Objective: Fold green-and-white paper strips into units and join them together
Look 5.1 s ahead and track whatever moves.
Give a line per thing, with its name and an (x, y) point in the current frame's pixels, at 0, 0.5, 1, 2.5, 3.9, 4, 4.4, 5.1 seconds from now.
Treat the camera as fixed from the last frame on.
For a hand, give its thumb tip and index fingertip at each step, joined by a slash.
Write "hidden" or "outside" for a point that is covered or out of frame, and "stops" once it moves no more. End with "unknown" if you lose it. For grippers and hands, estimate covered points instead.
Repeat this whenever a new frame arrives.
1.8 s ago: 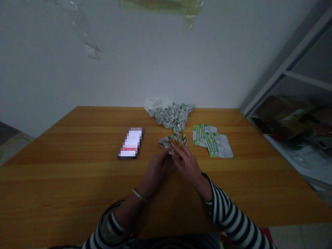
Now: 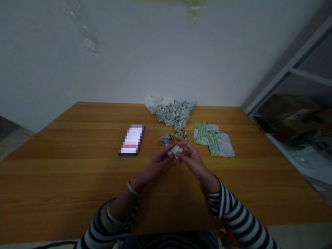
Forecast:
left hand: (175, 156)/(177, 143) (172, 159)/(175, 159) (172, 157)/(172, 156) (170, 149)/(171, 142) (171, 153)/(170, 157) (171, 151)/(170, 156) (172, 149)/(174, 157) (171, 154)/(172, 149)
right hand: (177, 154)/(178, 146) (175, 160)/(176, 148) (172, 164)/(172, 148) (177, 155)/(173, 148) (173, 157)/(176, 154) (174, 156)/(177, 151) (179, 150)/(180, 152) (180, 157)/(177, 150)

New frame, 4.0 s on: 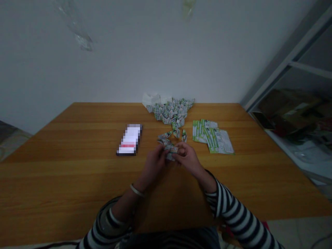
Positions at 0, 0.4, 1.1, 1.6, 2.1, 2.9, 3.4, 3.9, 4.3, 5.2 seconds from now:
left hand: (169, 150)/(169, 155) (170, 148)/(172, 156) (169, 152)/(170, 148) (171, 158)/(172, 148) (171, 153)/(171, 151) (170, 148)/(171, 144) (171, 149)/(171, 154) (176, 154)/(178, 151) (167, 146)/(168, 143) (168, 148)/(167, 150)
right hand: (172, 155)/(175, 149) (177, 149)/(178, 150) (177, 156)/(174, 148) (176, 156)/(175, 151) (177, 154)/(178, 153) (177, 146)/(181, 145) (172, 152)/(173, 147) (171, 163)/(166, 145) (173, 160)/(167, 150) (176, 150)/(176, 152)

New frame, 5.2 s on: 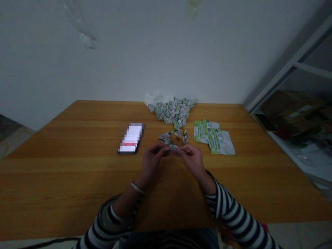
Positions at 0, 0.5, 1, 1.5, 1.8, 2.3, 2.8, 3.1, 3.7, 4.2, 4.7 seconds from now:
left hand: (169, 148)/(168, 150) (172, 148)/(169, 147) (172, 151)/(172, 151) (171, 150)/(171, 150) (172, 150)/(171, 149) (172, 151)/(170, 148) (172, 151)/(172, 153) (170, 150)/(170, 155) (172, 153)/(175, 143) (173, 153)/(174, 145) (169, 147)/(168, 141)
right hand: (177, 150)/(177, 152) (179, 147)/(179, 146) (175, 150)/(175, 153) (174, 149)/(174, 154) (173, 149)/(175, 153) (173, 149)/(176, 154) (174, 150)/(177, 147) (174, 150)/(173, 157) (176, 147)/(174, 145) (175, 154)/(169, 144) (173, 153)/(171, 149)

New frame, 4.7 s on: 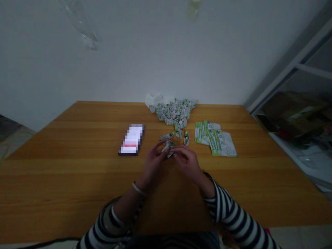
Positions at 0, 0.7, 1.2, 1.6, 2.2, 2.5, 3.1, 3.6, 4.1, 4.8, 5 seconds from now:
small folded green-and-white paper: (169, 149) (172, 150) (174, 152) (174, 150) (175, 155) (175, 155) (174, 156) (163, 155) (171, 156) (173, 152) (173, 153)
left hand: (170, 149)/(169, 142) (173, 153)/(175, 155) (176, 155)/(178, 156) (176, 154)/(177, 154) (171, 149)/(173, 156) (171, 148)/(174, 158) (172, 149)/(174, 156) (156, 142)/(163, 150) (165, 147)/(169, 152) (176, 153)/(174, 150) (174, 153)/(173, 153)
right hand: (174, 155)/(172, 151) (174, 153)/(172, 151) (176, 151)/(173, 158) (177, 150)/(171, 149) (178, 150)/(172, 152) (178, 151)/(173, 158) (176, 152)/(172, 160) (168, 163)/(167, 160) (167, 163)/(168, 153) (175, 152)/(179, 148) (174, 153)/(177, 146)

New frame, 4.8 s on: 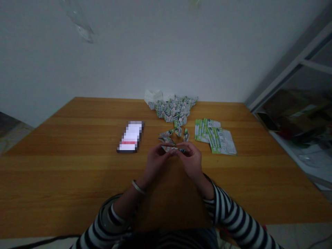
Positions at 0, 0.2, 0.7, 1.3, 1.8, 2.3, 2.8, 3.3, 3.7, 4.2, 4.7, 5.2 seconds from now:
small folded green-and-white paper: (172, 149) (172, 151) (175, 147) (160, 141) stops
green-and-white printed paper sheet: (223, 141) (223, 141) (223, 141) (219, 139) (219, 139) (217, 140) (179, 147) (181, 144) (180, 143) (172, 150) (179, 143) (180, 144)
left hand: (175, 150)/(173, 147) (173, 150)/(172, 151) (171, 149)/(168, 143) (162, 142)/(157, 134) (162, 143)/(157, 134) (162, 143)/(159, 135) (172, 147)/(172, 144) (173, 150)/(177, 143) (159, 140)/(171, 137) (170, 149)/(175, 146) (171, 147)/(178, 145) (174, 147)/(179, 146)
right hand: (174, 150)/(178, 145) (173, 150)/(176, 144) (178, 148)/(176, 139) (215, 140)/(222, 138) (212, 142)/(219, 135) (225, 140)/(228, 132) (190, 148)/(187, 136) (187, 147)/(185, 147) (186, 149)/(187, 149) (181, 157)/(180, 157) (187, 145)/(188, 151) (187, 146)/(189, 152)

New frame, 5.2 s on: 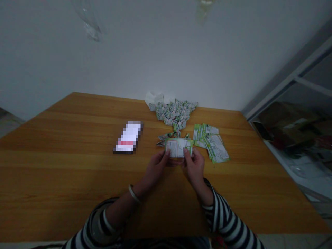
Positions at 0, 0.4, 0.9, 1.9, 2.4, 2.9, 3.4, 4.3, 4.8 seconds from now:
green-and-white printed paper sheet: (179, 148) (179, 150) (178, 164) (176, 154) (178, 149) (175, 150) (175, 154) (176, 159) (173, 165)
left hand: (173, 151)/(177, 150) (174, 152)/(179, 154) (174, 154)/(176, 158) (167, 150)/(170, 143) (170, 154)/(171, 155) (169, 150)/(167, 146) (169, 152)/(170, 150) (175, 157)/(174, 164) (175, 158)/(176, 165)
right hand: (185, 150)/(187, 157) (186, 149)/(191, 145) (183, 154)/(185, 163) (183, 156)/(180, 153) (181, 155)/(186, 162) (180, 153)/(184, 161) (179, 153)/(182, 149) (181, 153)/(182, 165) (182, 161)/(173, 150)

